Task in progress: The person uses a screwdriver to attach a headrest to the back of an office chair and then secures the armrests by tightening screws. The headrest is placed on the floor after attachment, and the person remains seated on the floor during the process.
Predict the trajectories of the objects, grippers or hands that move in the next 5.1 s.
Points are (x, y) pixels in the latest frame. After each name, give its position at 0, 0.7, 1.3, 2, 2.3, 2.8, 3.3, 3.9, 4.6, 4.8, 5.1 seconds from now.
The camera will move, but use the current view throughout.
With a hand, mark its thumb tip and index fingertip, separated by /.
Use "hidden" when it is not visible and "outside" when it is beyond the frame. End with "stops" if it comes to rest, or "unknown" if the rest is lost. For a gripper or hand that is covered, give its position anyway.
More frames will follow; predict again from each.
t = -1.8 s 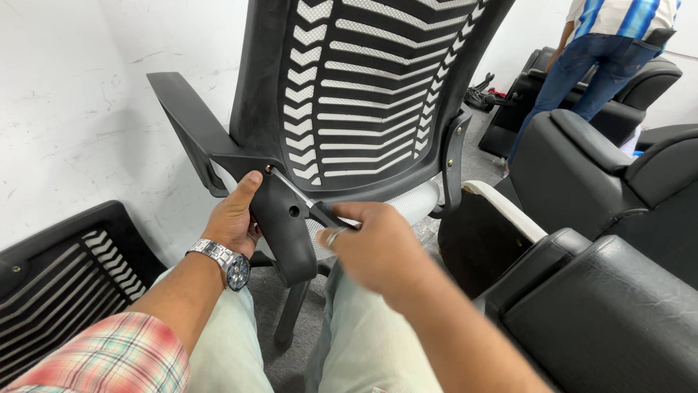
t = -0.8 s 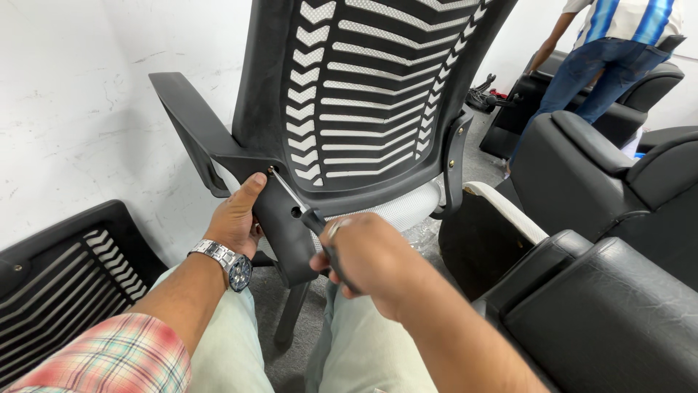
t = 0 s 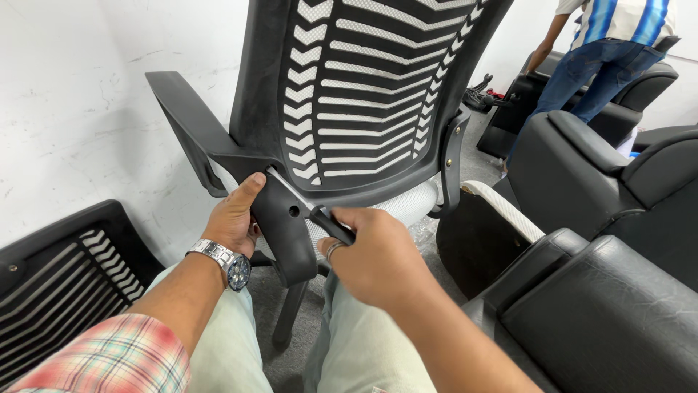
right hand: (327, 242)/(324, 214) (321, 233)/(309, 244) (324, 224)/(317, 244) (336, 236)/(329, 210) (323, 222)/(327, 215) (327, 226)/(323, 213) (323, 221)/(314, 215) (330, 223)/(317, 211) (333, 219)/(318, 210) (336, 215)/(324, 211) (328, 229)/(321, 203)

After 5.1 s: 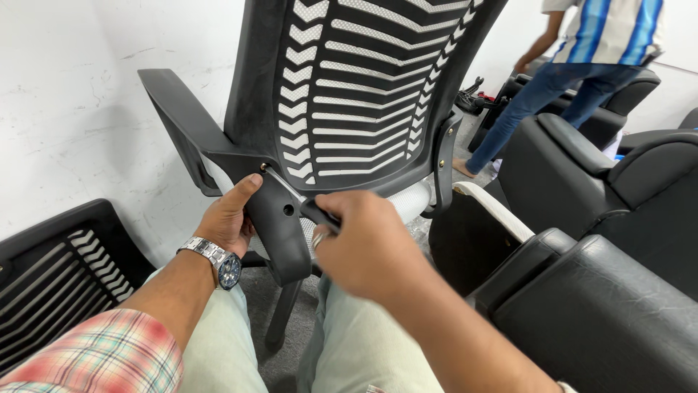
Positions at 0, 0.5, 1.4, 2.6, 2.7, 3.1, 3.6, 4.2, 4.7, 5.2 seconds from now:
right hand: (322, 227)/(315, 202) (337, 211)/(320, 203) (318, 216)/(313, 216) (326, 213)/(316, 228) (323, 215)/(318, 229) (328, 232)/(324, 202) (331, 210)/(317, 216) (328, 223)/(317, 193) (330, 211)/(322, 212) (317, 221)/(325, 218)

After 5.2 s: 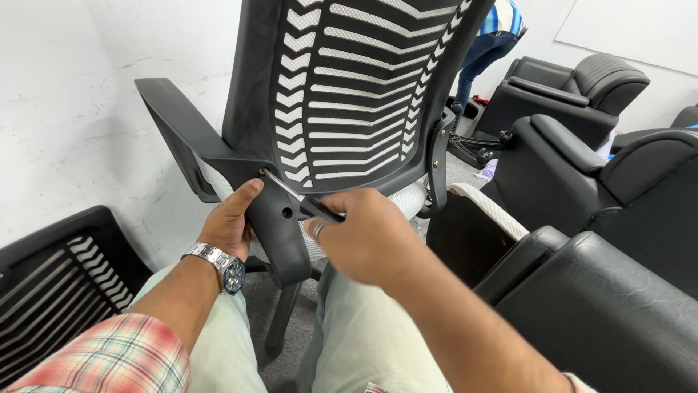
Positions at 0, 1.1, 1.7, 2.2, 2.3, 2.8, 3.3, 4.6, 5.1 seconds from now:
right hand: (314, 224)/(322, 222) (315, 205)/(311, 200) (323, 236)/(314, 209) (321, 210)/(309, 219) (322, 223)/(315, 211) (313, 215)/(317, 229) (326, 213)/(315, 218) (335, 212)/(313, 227) (331, 221)/(316, 234)

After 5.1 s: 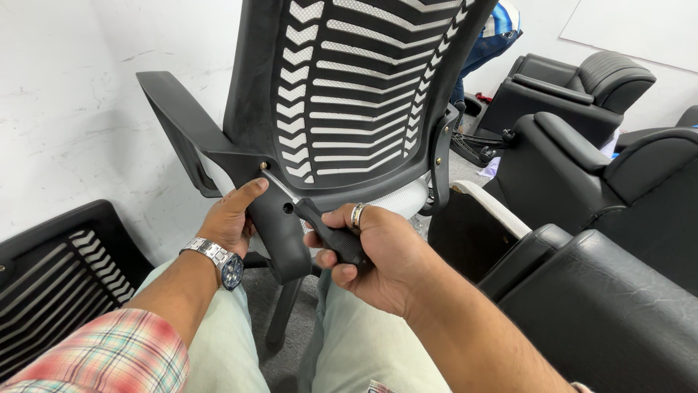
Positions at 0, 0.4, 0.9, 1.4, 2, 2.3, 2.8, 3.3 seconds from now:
black-handled screwdriver: (310, 213) (314, 210) (317, 205) (312, 200) (320, 192) (320, 193) (326, 187) (335, 186)
left hand: (261, 181)/(265, 188) (263, 182)/(263, 190) (263, 181)/(266, 187) (268, 180)/(266, 188) (269, 181)/(269, 188) (273, 183)/(273, 187) (281, 186)/(280, 184) (283, 187)/(283, 187)
right hand: (333, 217)/(318, 230) (331, 226)/(319, 218) (326, 229)/(316, 210) (326, 229)/(323, 219) (353, 186)/(347, 189) (334, 196)/(328, 208) (335, 199)/(347, 182) (355, 185)/(349, 199)

